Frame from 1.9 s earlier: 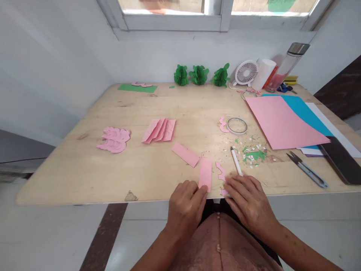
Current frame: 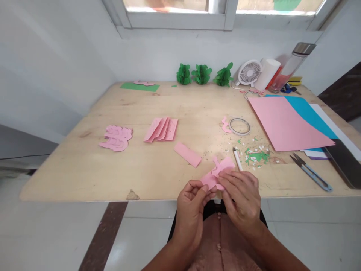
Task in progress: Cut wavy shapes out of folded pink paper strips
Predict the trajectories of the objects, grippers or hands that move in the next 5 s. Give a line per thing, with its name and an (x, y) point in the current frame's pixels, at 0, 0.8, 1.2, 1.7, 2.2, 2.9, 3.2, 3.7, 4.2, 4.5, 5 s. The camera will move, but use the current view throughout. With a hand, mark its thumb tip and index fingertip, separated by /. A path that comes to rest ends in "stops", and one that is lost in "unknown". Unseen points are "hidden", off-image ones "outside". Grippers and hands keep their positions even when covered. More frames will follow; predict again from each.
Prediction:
folded pink paper strip: (217, 174) (211, 177) (210, 178) (216, 179) (225, 187) (224, 185) stops
wavy pink paper template: (217, 172) (209, 175) (209, 177) (213, 183) (223, 185) (221, 183) stops
left hand: (211, 185)/(204, 187) (215, 191)/(212, 186) (214, 194)/(211, 186) (214, 195)/(213, 195) (219, 195)/(219, 204) (216, 193)/(217, 200) (215, 191)/(216, 199) stops
right hand: (225, 185)/(217, 180) (219, 197)/(209, 186) (217, 199)/(209, 188) (225, 192)/(225, 176) (222, 181)/(221, 188) (223, 180)/(222, 183) (224, 180)/(224, 178) (224, 179)/(225, 179) (223, 179)/(224, 179) (224, 179)/(223, 178) (224, 179)/(221, 181)

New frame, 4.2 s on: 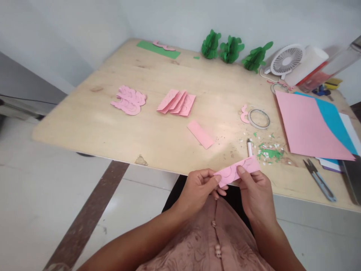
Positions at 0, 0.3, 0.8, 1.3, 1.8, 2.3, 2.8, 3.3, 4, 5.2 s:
folded pink paper strip: (236, 171) (236, 170) (235, 171) (235, 171) (234, 171) (235, 172) (234, 171) (234, 170) (233, 169) (220, 157)
wavy pink paper template: (236, 169) (235, 168) (235, 168) (235, 169) (234, 169) (235, 169) (234, 169) (234, 168) (232, 167) (219, 156)
left hand: (227, 176)/(225, 184) (226, 175)/(224, 183) (227, 175)/(224, 183) (227, 175)/(224, 184) (226, 175)/(224, 183) (225, 175)/(223, 184) (225, 175)/(223, 183) (224, 176)/(223, 183) (204, 178)/(208, 174) (206, 143)/(208, 143)
right hand: (237, 167)/(237, 167) (239, 167)/(235, 166) (239, 167)/(232, 169) (240, 167)/(232, 167) (239, 167)/(232, 167) (238, 167)/(232, 170) (237, 167)/(234, 170) (236, 167)/(235, 167) (234, 164)/(230, 165) (218, 156)/(223, 162)

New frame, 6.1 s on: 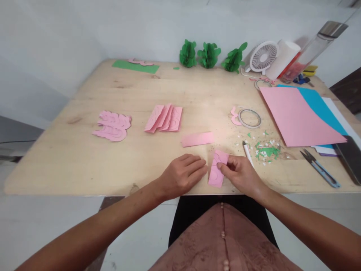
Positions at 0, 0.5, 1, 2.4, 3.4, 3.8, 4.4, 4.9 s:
left hand: (204, 172)/(209, 171) (205, 177)/(212, 176) (202, 184)/(211, 181) (207, 183)/(212, 178) (207, 180)/(211, 178) (207, 180)/(211, 179) (207, 184)/(210, 181) (209, 185)/(211, 182)
right hand: (217, 166)/(220, 176) (218, 164)/(219, 173) (218, 164)/(221, 173) (218, 162)/(226, 171) (220, 160)/(227, 168) (222, 158)/(220, 151) (219, 158)/(214, 151) (224, 161)/(218, 150)

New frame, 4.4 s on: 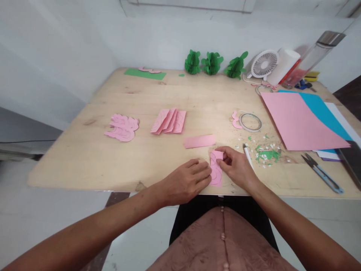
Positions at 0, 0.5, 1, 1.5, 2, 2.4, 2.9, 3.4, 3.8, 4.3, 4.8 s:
left hand: (206, 183)/(210, 181) (209, 184)/(211, 182) (208, 183)/(211, 181) (207, 183)/(209, 182) (206, 183)/(209, 182) (206, 183)/(209, 183) (206, 183)/(211, 179) (201, 178)/(210, 174) (203, 177)/(209, 170) (203, 177)/(209, 170) (211, 180)/(213, 172)
right hand: (219, 160)/(215, 152) (223, 162)/(218, 151) (220, 172)/(211, 164) stops

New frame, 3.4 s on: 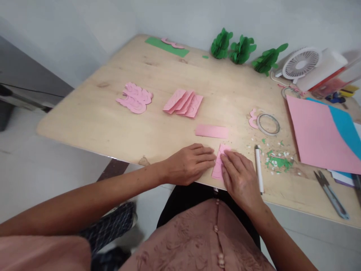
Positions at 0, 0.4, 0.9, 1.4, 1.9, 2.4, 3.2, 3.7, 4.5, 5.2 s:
left hand: (207, 169)/(216, 168) (208, 169)/(215, 163) (208, 169)/(215, 163) (216, 174)/(219, 166) (217, 172)/(220, 164) (215, 172)/(220, 163) (215, 173)/(219, 164) (215, 173)/(219, 163) (208, 163)/(213, 157) (212, 168)/(216, 163)

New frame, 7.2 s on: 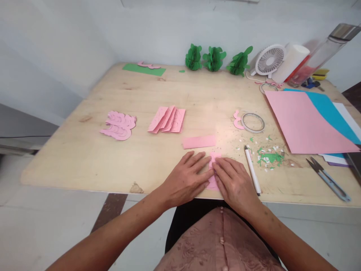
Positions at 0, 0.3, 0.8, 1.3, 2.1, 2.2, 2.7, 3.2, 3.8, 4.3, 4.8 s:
white pen: (253, 170) (253, 170) (257, 169) (252, 173) (250, 154) (244, 154) (237, 156) stops
right hand: (218, 176)/(210, 165) (241, 168)/(234, 159) (259, 165)/(246, 162) (256, 163)/(246, 166) (235, 152)/(228, 152) (228, 152)/(222, 152) (219, 155)/(217, 155) stops

